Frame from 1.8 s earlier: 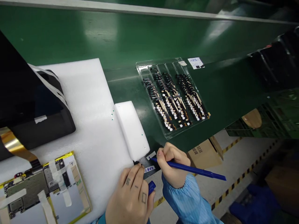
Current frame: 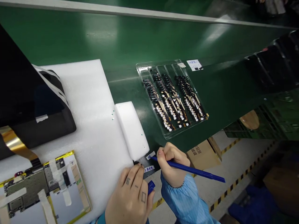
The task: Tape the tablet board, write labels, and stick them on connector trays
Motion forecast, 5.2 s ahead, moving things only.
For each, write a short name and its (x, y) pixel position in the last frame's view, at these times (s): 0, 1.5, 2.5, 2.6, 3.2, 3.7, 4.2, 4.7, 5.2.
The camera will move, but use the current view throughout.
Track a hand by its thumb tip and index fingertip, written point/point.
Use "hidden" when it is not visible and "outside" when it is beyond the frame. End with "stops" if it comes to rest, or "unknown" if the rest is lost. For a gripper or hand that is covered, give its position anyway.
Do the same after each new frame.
blue marker pen: (188, 169) (190, 165) (191, 166) (192, 166) (192, 165) (198, 173) (194, 168) (194, 170) (197, 171)
right hand: (158, 148)/(171, 166) (159, 146)/(172, 162) (160, 145)/(173, 162) (161, 146)/(173, 162) (161, 146)/(173, 162) (165, 147)/(175, 165) (163, 144)/(175, 163) (164, 145)/(175, 164) (165, 147)/(175, 166)

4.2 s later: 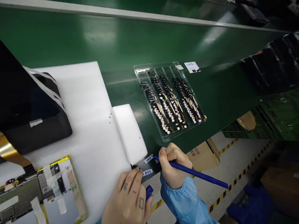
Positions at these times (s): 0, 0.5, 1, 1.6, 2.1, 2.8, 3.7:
blue marker pen: (191, 172) (192, 174) (195, 175) outside outside outside outside
blue pen cap: (149, 191) (148, 192) (149, 192) (157, 223) outside outside (240, 212)
left hand: (146, 191)/(145, 184) (146, 191)/(146, 184) (146, 190)/(146, 184) outside/(153, 205) outside outside/(174, 203) (174, 176)/(177, 168)
right hand: (161, 147)/(172, 166) (161, 149)/(172, 167) (162, 150)/(173, 169) (207, 204)/outside outside (246, 210)/(232, 206) (269, 209)/(252, 209)

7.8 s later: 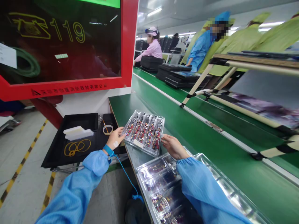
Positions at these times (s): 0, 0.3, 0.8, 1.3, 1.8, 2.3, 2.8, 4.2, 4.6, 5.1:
clear tray of red and yellow connectors: (144, 131) (144, 132) (142, 132) (142, 129) (161, 179) (165, 200) stops
left hand: (125, 132)/(125, 130) (126, 134)/(125, 130) (122, 131)/(122, 128) (126, 142)/(124, 132) (138, 212)/(129, 182) outside outside outside/(132, 215) outside/(143, 222) outside/(141, 219)
right hand: (159, 132)/(157, 136) (160, 133)/(159, 137) (159, 133)/(158, 137) (163, 130)/(162, 135) (203, 193)/(205, 202) outside outside outside outside outside

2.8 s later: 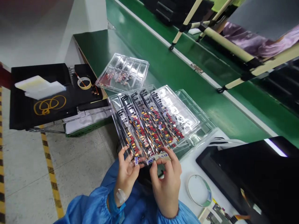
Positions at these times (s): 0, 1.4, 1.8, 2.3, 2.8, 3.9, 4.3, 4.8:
small handwritten white label: (151, 161) (151, 159) (148, 154) (150, 152) (149, 150) (151, 163) (152, 165) (155, 167)
left hand: (139, 161)/(126, 146) (139, 162)/(119, 142) (137, 163)/(128, 144) (133, 160)/(126, 142) (132, 152)/(128, 138) (133, 158)/(126, 141) (132, 158)/(127, 142) (131, 155)/(120, 139)
right hand: (154, 161)/(154, 164) (155, 158)/(155, 159) (152, 151)/(149, 151) (154, 150)/(154, 152) (153, 148)/(153, 151) (155, 163)/(155, 165) (156, 163)/(156, 165) (159, 164)/(159, 166)

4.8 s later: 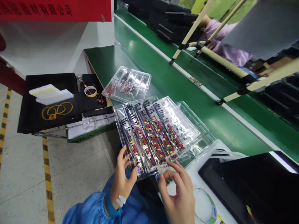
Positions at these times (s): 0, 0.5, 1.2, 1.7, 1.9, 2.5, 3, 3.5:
clear tray of red and yellow connectors: (148, 135) (149, 152) (147, 154) stops
small handwritten white label: (158, 177) (143, 143) (130, 115) stops
left hand: (133, 164)/(123, 146) (140, 177)/(122, 151) (122, 113)/(123, 110) (126, 111)/(129, 113) (128, 111)/(130, 114) (127, 114)/(130, 114) (127, 113)/(128, 112) (129, 114)/(129, 111)
right hand: (161, 174)/(162, 177) (167, 138)/(167, 141) (134, 112)/(134, 114) (132, 113)/(132, 114) (132, 113)/(132, 114) (133, 112)/(132, 114) (134, 112)/(134, 114) (132, 112)/(135, 110)

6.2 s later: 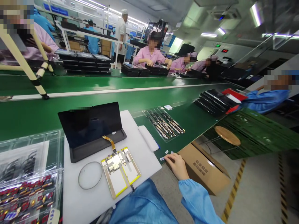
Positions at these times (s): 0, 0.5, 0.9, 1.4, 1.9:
clear tray of red and yellow connectors: hidden hidden hidden (59, 203) (57, 212)
small handwritten white label: (163, 159) (168, 158) (122, 164) (6, 179) outside

